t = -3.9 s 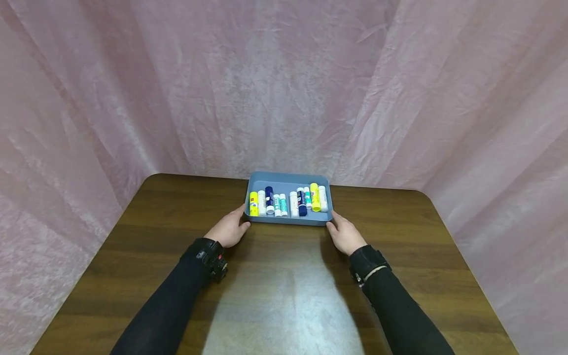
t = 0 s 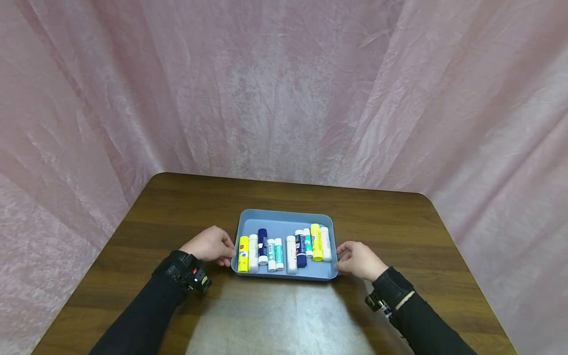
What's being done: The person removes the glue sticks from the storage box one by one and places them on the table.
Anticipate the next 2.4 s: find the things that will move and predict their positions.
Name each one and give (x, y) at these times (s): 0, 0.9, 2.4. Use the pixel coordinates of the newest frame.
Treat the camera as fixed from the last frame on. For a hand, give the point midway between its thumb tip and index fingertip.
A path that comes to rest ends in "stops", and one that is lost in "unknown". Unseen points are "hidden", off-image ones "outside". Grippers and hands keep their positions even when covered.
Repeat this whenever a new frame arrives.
left hand: (233, 255) (233, 254) (240, 218)
right hand: (332, 261) (332, 261) (331, 247)

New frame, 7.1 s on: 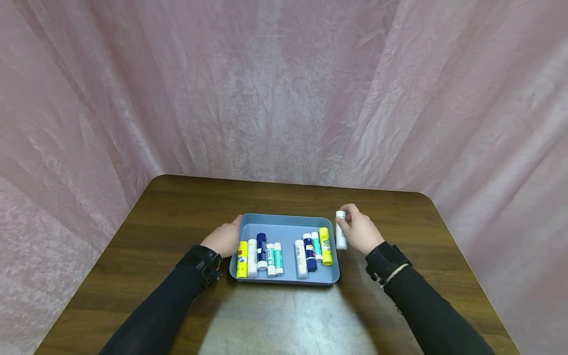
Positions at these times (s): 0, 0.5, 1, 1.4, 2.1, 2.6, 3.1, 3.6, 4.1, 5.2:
white glue stick: (341, 231) (346, 236) (343, 246) (341, 249) (341, 249) (341, 249) (341, 249) (340, 254) stops
right hand: (336, 215) (339, 222) (335, 231) (334, 234) (333, 235) (333, 235) (334, 234) (335, 229) (338, 223) (319, 227)

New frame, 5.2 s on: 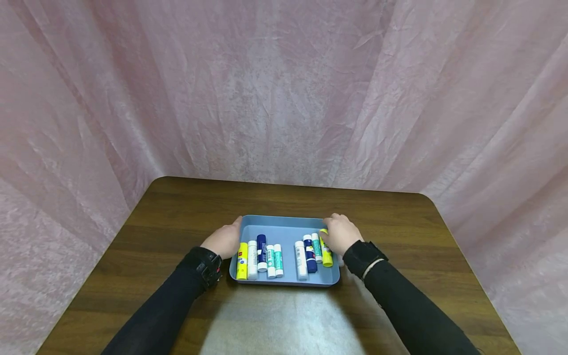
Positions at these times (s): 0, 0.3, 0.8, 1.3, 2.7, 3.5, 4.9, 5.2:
yellow glue stick: (326, 248) (326, 248) (326, 249) (325, 250) (326, 258) (324, 262) (326, 248) (328, 242)
right hand: (319, 228) (318, 233) (318, 234) (318, 236) (316, 246) (313, 249) (315, 233) (319, 227)

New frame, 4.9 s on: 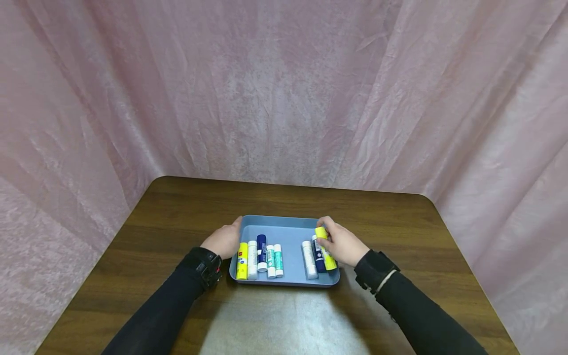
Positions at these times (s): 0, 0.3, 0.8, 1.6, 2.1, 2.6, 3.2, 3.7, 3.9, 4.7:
yellow glue stick: (326, 248) (328, 243) (333, 234) (341, 230) (349, 229) (355, 232) (354, 243) (352, 248) (351, 249) (346, 249)
right hand: (315, 234) (319, 228) (324, 219) (334, 213) (342, 212) (348, 215) (347, 226) (344, 231) stops

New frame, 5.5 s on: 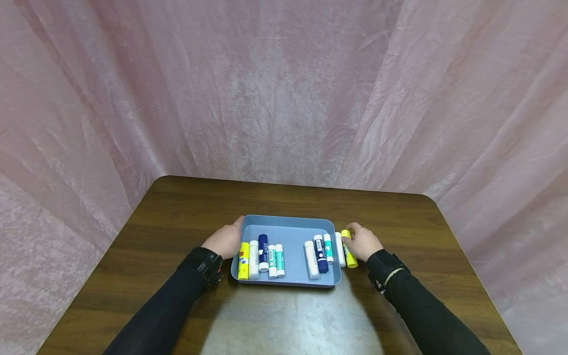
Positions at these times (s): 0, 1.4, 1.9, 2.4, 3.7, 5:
right hand: (342, 233) (343, 231) (343, 231) (343, 227) (314, 241) (308, 246)

